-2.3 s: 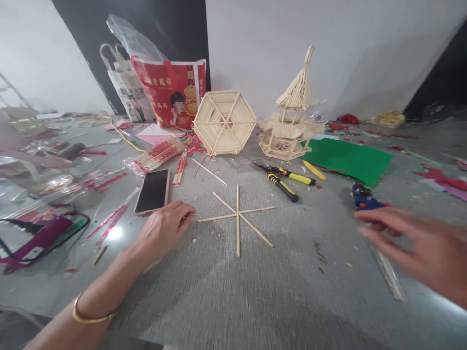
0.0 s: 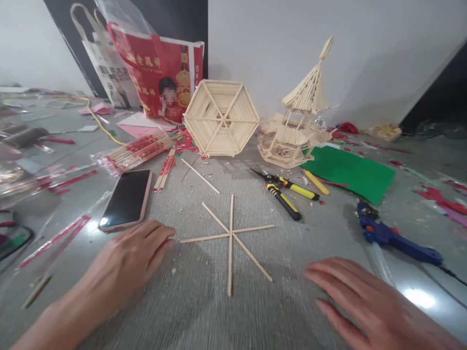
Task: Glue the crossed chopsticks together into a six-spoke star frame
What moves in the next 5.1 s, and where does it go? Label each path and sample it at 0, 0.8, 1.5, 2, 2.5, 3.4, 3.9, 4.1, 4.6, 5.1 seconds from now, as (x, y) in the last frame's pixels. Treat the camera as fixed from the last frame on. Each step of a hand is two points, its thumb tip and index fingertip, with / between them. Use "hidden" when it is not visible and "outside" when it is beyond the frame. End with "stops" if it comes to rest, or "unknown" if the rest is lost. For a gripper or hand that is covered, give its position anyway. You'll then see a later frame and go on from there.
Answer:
blue hot glue gun: (381, 232) (380, 231) (382, 232) (382, 232) (374, 229) (341, 214) (333, 214) (351, 209) outside hidden
left hand: (169, 240)/(174, 238) (169, 237)/(173, 233) (168, 234)/(172, 231) (166, 233)/(169, 230) (167, 235)/(170, 231) (160, 221)/(162, 219) (160, 220)/(161, 218) (156, 217)/(157, 215) (231, 176)/(226, 173) (253, 199)/(250, 202)
right hand: (325, 301)/(304, 278) (386, 237)/(382, 222) (390, 243)/(383, 227) (395, 240)/(384, 229) unknown

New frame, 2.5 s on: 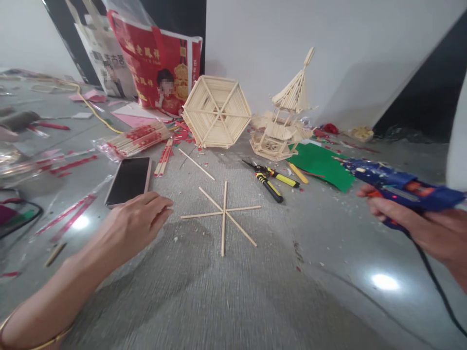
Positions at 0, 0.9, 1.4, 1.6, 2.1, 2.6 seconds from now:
blue hot glue gun: (335, 206) (301, 181) (298, 184) (310, 180) (377, 170) (423, 159)
left hand: (170, 209)/(171, 208) (162, 198)/(163, 198) (162, 197)/(163, 197) (160, 193)/(160, 193) (225, 156)/(222, 156) (242, 181)/(240, 184)

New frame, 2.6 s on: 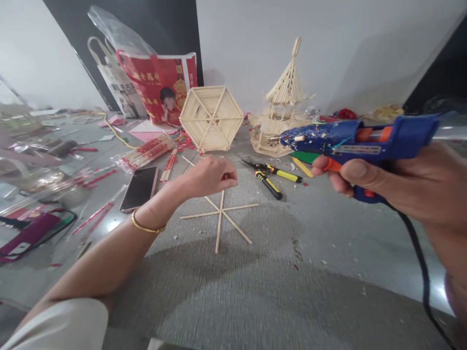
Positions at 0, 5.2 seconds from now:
blue hot glue gun: (358, 146) (338, 221)
left hand: (232, 182)/(231, 185) (172, 205)/(174, 204)
right hand: (337, 168)/(333, 179) (345, 224)/(335, 215)

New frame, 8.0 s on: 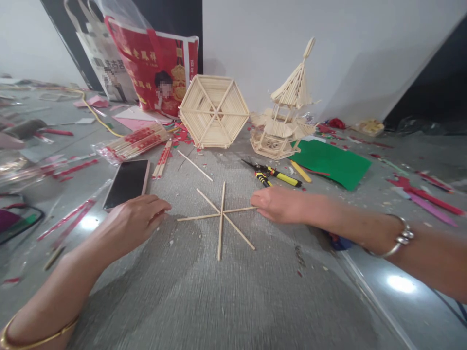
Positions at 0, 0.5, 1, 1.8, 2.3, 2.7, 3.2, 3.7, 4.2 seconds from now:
right hand: (260, 208)/(260, 211) (258, 205)/(259, 210) (257, 204)/(258, 210) (256, 248)/(263, 248) (254, 247)/(259, 247) (255, 245)/(259, 246) (258, 243)/(263, 243) (255, 247)/(260, 246) (256, 245)/(257, 245)

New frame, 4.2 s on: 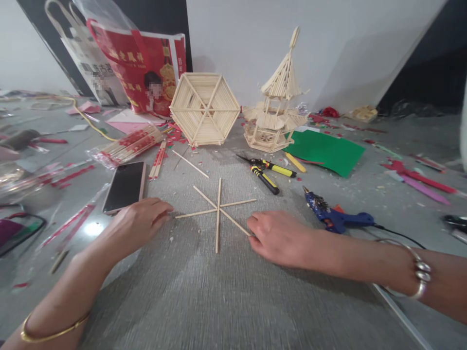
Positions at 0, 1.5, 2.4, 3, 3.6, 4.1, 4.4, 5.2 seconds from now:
left hand: (167, 213)/(171, 214) (168, 213)/(171, 215) (168, 213)/(172, 216) (169, 213)/(171, 217) (168, 213)/(172, 217) (169, 214)/(172, 217) (168, 213)/(172, 216) (165, 208)/(168, 204)
right hand: (253, 236)/(255, 236) (255, 202)/(253, 203) (239, 201)/(240, 204) (238, 200)/(240, 206) (238, 200)/(239, 206) (237, 200)/(239, 206) (238, 200)/(239, 206) (310, 210)/(302, 210)

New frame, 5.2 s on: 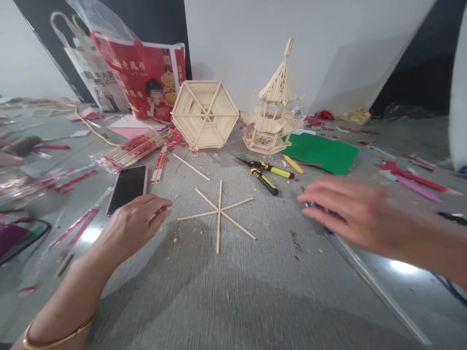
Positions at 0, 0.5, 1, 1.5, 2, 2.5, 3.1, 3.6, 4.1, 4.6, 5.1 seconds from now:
blue hot glue gun: (328, 218) (328, 218) (332, 219) (331, 218) (333, 218) (332, 218) (330, 220) (342, 202) (362, 174) (304, 170) hidden
left hand: (169, 210)/(171, 207) (164, 206)/(167, 206) (163, 206)/(165, 206) (164, 210)/(167, 210) (165, 210)/(169, 210) (165, 212)/(169, 214) stops
right hand: (308, 208)/(301, 209) (357, 212)/(347, 204) (344, 219)/(326, 208) (348, 224)/(332, 205) (353, 223)/(336, 202) (350, 224)/(333, 207) (345, 225)/(327, 212) unknown

